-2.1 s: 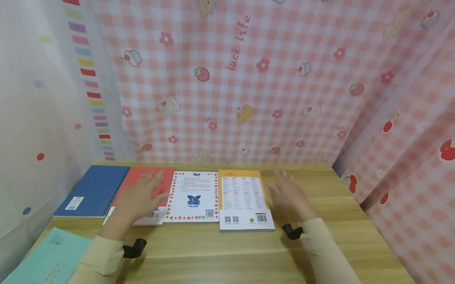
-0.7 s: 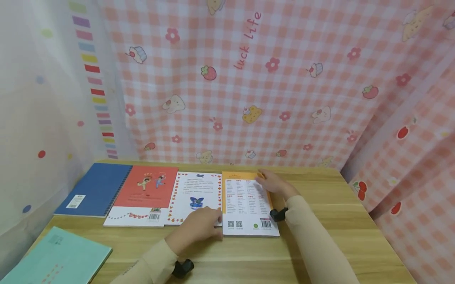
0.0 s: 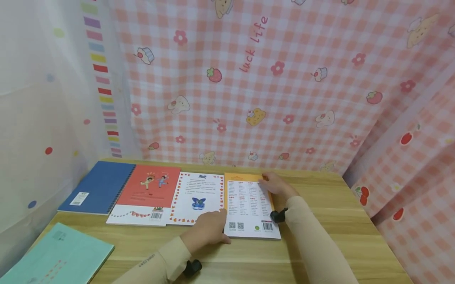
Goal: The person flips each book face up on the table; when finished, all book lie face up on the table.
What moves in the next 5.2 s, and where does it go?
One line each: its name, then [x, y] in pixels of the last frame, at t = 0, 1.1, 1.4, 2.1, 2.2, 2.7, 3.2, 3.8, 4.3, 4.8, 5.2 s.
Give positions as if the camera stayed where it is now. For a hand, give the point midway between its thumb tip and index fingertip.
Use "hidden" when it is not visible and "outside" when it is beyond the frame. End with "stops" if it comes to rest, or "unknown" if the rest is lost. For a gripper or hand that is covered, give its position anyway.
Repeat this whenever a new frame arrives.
orange and white paperback book: [250, 204] [251, 207] [252, 206] [251, 207] [251, 206] [251, 206] [252, 204] [252, 200] [252, 195] [253, 192] [252, 192]
left hand: [227, 228] [224, 230] [224, 230] [224, 230] [224, 229] [224, 231] [228, 222] [226, 220] [222, 215] [224, 212] [226, 203]
right hand: [258, 175] [265, 174] [265, 171] [264, 176] [263, 176] [266, 173] [265, 176] [266, 172] [265, 167] [265, 162] [266, 161]

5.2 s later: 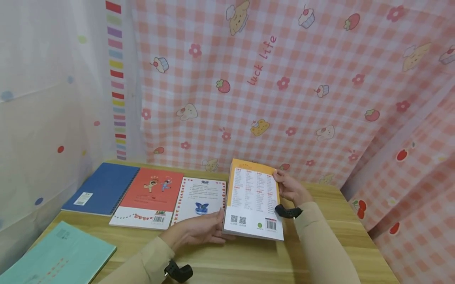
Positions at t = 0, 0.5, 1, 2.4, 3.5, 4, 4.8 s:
orange and white paperback book: [254, 199] [250, 203] [249, 205] [246, 207] [242, 203] [241, 202] [246, 202]
left hand: [229, 209] [229, 213] [227, 220] [219, 216] [212, 216] [213, 216] [219, 219]

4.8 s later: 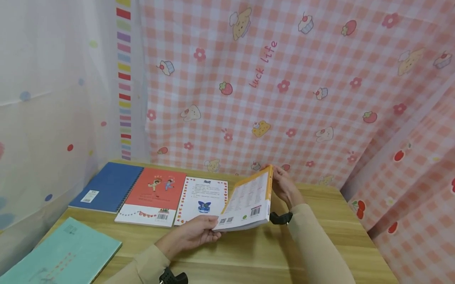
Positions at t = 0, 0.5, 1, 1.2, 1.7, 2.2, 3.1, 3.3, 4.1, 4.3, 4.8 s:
orange and white paperback book: [247, 201] [245, 199] [242, 200] [241, 198] [241, 197] [243, 197] [243, 197] [243, 200] [247, 209] stops
left hand: [221, 218] [225, 219] [225, 213] [223, 213] [221, 214] [225, 218] [225, 217] [227, 220] [225, 208] [224, 204] [224, 199]

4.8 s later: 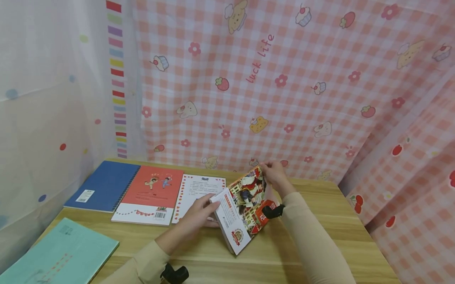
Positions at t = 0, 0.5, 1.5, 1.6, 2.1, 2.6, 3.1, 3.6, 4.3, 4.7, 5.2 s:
orange and white paperback book: [245, 208] [242, 209] [234, 193] [234, 193] [235, 199] [241, 206] [242, 206] [242, 201] [237, 193] stops
left hand: [221, 196] [218, 199] [204, 190] [203, 189] [203, 189] [212, 202] [216, 205] [216, 206] [212, 201] [211, 198] [209, 193]
right hand: [257, 163] [255, 165] [261, 179] [261, 179] [262, 180] [263, 175] [262, 171] [263, 169] [257, 179] stops

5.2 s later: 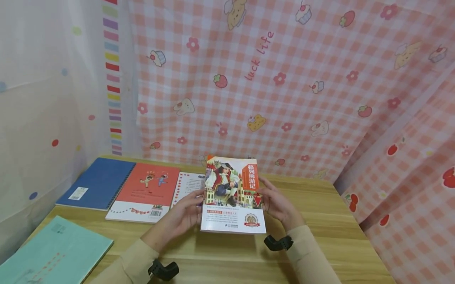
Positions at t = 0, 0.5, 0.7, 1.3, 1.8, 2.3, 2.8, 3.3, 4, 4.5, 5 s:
orange and white paperback book: [232, 193] [231, 197] [232, 197] [238, 196] [247, 199] [255, 204] [254, 206] [252, 207] [248, 206] stops
left hand: [206, 191] [206, 191] [205, 191] [205, 190] [191, 187] [177, 184] [175, 192] [186, 201] [187, 210] [183, 200] [180, 194]
right hand: [254, 180] [254, 183] [254, 184] [259, 185] [267, 189] [274, 192] [271, 194] [269, 195] [265, 194] stops

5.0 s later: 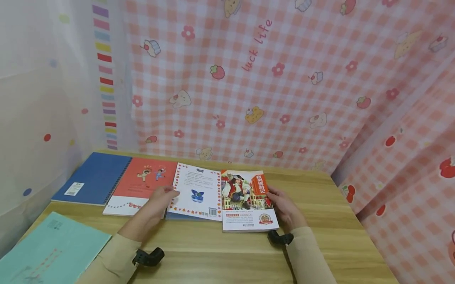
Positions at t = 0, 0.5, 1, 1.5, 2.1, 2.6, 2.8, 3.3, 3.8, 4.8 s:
white book with blue butterfly: [197, 191] [197, 191] [197, 191] [197, 191] [199, 190] [196, 190] [197, 189] [196, 182] [197, 181] [199, 178]
left hand: [178, 188] [179, 196] [176, 191] [180, 190] [184, 193] [177, 188] [178, 188] [180, 185] [179, 184] [178, 179]

